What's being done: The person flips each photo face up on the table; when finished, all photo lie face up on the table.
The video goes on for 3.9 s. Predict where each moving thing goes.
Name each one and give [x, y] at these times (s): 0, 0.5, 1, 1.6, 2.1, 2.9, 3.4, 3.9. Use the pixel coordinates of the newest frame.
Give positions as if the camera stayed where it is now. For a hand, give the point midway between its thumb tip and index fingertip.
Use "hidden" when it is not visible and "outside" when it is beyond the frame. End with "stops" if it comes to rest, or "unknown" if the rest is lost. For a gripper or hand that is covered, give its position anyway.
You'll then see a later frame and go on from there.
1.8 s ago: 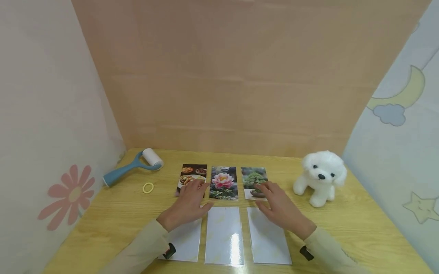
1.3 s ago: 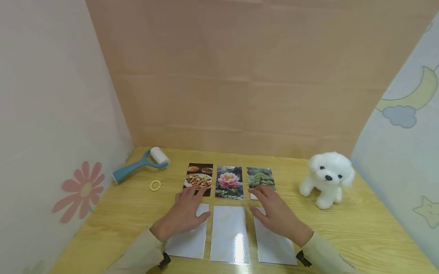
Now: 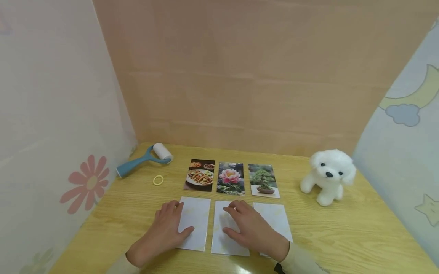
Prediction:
purple wisteria photo: [191, 224] [191, 224] [191, 224] [190, 223] [190, 220] [205, 217] [211, 222] [211, 207]
left hand: [190, 220] [181, 225] [178, 228] [180, 227] [179, 214] [200, 207] [204, 211] [199, 216]
right hand: [226, 222] [215, 233] [208, 242] [208, 242] [208, 241] [211, 207] [216, 208] [223, 198]

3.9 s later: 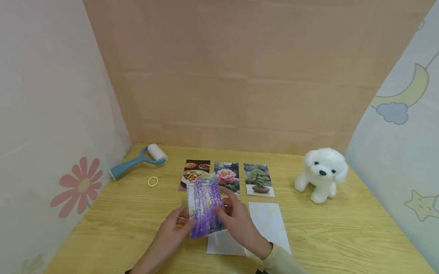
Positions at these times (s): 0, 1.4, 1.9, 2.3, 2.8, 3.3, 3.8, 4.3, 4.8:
purple wisteria photo: [206, 208] [193, 217] [190, 220] [185, 221] stops
left hand: [194, 217] [184, 231] [180, 237] [176, 239] [175, 238] [174, 238] [183, 225] [206, 230] [212, 236]
right hand: [218, 199] [205, 228] [203, 236] [199, 239] [201, 240] [200, 239] [209, 226] [231, 226] [245, 235]

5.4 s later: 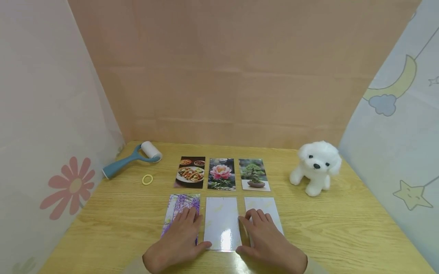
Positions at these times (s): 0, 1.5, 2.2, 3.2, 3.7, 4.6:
clay pot meal photo: [222, 223] [230, 215] [236, 215] [229, 209] [225, 211] [221, 220]
left hand: [209, 234] [223, 214] [233, 221] [223, 226] [217, 228] [213, 238]
right hand: [241, 237] [235, 220] [243, 211] [248, 207] [243, 214] [236, 237]

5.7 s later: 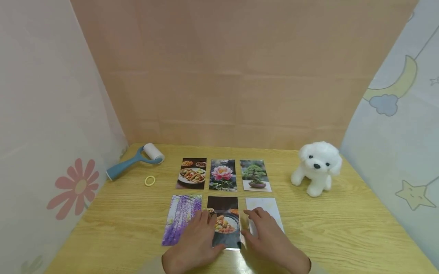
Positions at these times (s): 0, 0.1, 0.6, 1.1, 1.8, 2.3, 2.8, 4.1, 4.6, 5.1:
coastal sunset photo: [265, 222] [265, 222] [265, 222] [265, 222] [266, 222] [268, 220] [273, 214] [278, 212] [270, 210] [266, 214]
left hand: [224, 235] [229, 236] [248, 242] [252, 241] [257, 239] [259, 220] [271, 209] [280, 229] [262, 224] [258, 230]
right hand: [246, 225] [251, 224] [276, 230] [286, 236] [285, 236] [283, 236] [282, 217] [296, 213] [293, 214] [287, 219]

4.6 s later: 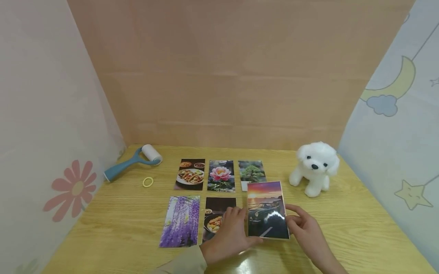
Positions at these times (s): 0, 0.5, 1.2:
coastal sunset photo: [268, 211] [263, 215] [263, 221]
left hand: [260, 225] [256, 231] [256, 237]
right hand: [291, 214] [285, 220] [278, 236]

